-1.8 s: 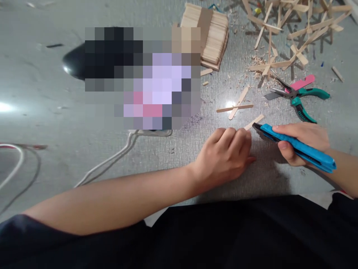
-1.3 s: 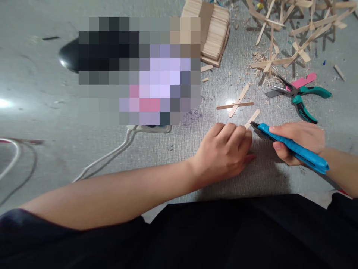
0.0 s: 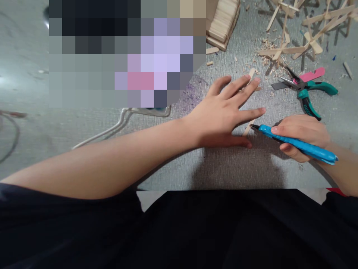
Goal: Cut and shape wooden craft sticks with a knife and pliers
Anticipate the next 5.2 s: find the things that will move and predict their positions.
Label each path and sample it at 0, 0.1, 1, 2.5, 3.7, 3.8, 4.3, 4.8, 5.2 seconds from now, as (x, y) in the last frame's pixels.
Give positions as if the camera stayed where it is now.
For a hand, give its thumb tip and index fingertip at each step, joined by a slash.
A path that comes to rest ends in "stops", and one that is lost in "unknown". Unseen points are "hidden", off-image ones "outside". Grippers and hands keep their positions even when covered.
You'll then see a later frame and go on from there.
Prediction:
left hand: (248, 145)/(262, 112) (248, 144)/(262, 112) (247, 142)/(262, 114) (240, 144)/(259, 112) stops

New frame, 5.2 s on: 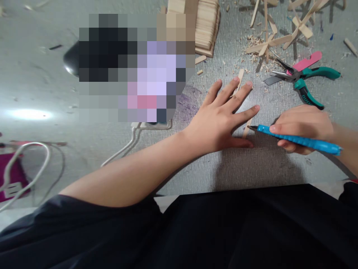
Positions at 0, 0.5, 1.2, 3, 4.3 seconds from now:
blue utility knife: (296, 140) (298, 136) (300, 131) (297, 146) (303, 140)
wooden craft stick: (248, 126) (247, 128) (247, 128) (254, 115) (254, 119)
left hand: (246, 144)/(258, 110) (245, 144)/(258, 110) (246, 145)/(256, 110) (247, 126)/(244, 128) (249, 135)/(248, 130)

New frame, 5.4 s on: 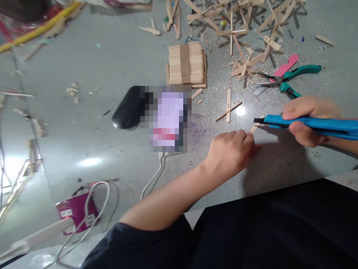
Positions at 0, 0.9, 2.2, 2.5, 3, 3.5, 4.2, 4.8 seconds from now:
blue utility knife: (309, 124) (307, 133) (303, 125) (302, 125) (301, 125) (305, 122) (302, 126) (300, 129)
wooden craft stick: (256, 126) (258, 128) (253, 132) (253, 133) (253, 133) (251, 131) (258, 134) (257, 134)
left hand: (258, 144)/(247, 141) (246, 137)/(248, 137) (220, 124)/(224, 141) (226, 127)/(225, 143) (238, 137)/(236, 149) (264, 161)/(261, 146) (267, 183)/(266, 141) (266, 182)/(267, 137)
right hand: (282, 126)/(276, 120) (278, 139)/(276, 137) (279, 128)/(276, 126) (278, 128)/(276, 126) (277, 129)/(275, 126) (277, 126)/(276, 123) unknown

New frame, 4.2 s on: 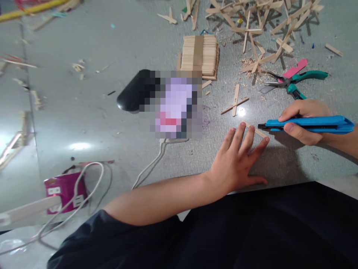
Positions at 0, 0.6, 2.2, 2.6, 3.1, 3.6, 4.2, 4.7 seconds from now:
blue utility knife: (305, 126) (302, 129) hidden (299, 140) (302, 145) (293, 139) (283, 132) (308, 110)
wooden craft stick: (260, 132) (259, 132) (257, 131) (258, 131) (260, 130) (259, 126) (254, 119) (267, 135)
left hand: (263, 183)/(267, 140) (262, 182)/(268, 137) (266, 181)/(267, 134) (262, 182)/(269, 135) (265, 181)/(269, 132) (266, 177)/(269, 130) (265, 162)/(261, 123) (260, 172)/(275, 144)

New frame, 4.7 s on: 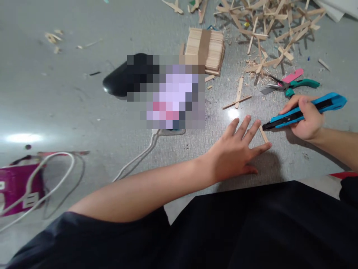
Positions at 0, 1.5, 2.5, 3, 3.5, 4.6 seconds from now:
blue utility knife: (304, 112) (296, 120) (289, 139) (290, 133) (287, 138) (274, 148)
wooden craft stick: (263, 134) (252, 124) (252, 124) (254, 125) (253, 124) (249, 124)
left hand: (254, 171)/(270, 143) (255, 169)/(262, 131) (257, 168)/(261, 130) (257, 167)/(260, 129) (255, 167)/(260, 130) (251, 169)/(256, 132)
right hand: (300, 97)/(282, 114) (281, 115)/(269, 117) (268, 135)/(265, 133) (264, 126)/(269, 130) (266, 133)/(266, 132) (263, 139)/(264, 141)

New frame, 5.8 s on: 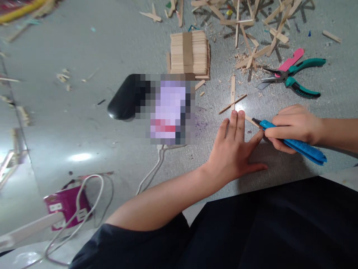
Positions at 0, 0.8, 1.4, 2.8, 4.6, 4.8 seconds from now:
blue utility knife: (290, 140) (291, 143) (292, 141) (300, 142) hidden (306, 137)
left hand: (261, 167)/(262, 128) (262, 167)/(262, 128) (263, 167)/(263, 127) (265, 166)/(270, 129) (263, 165)/(267, 128) (263, 165)/(267, 127)
right hand: (270, 136)/(271, 139) (268, 140)/(273, 140) (269, 139)/(271, 140) (270, 144)/(264, 136) unknown

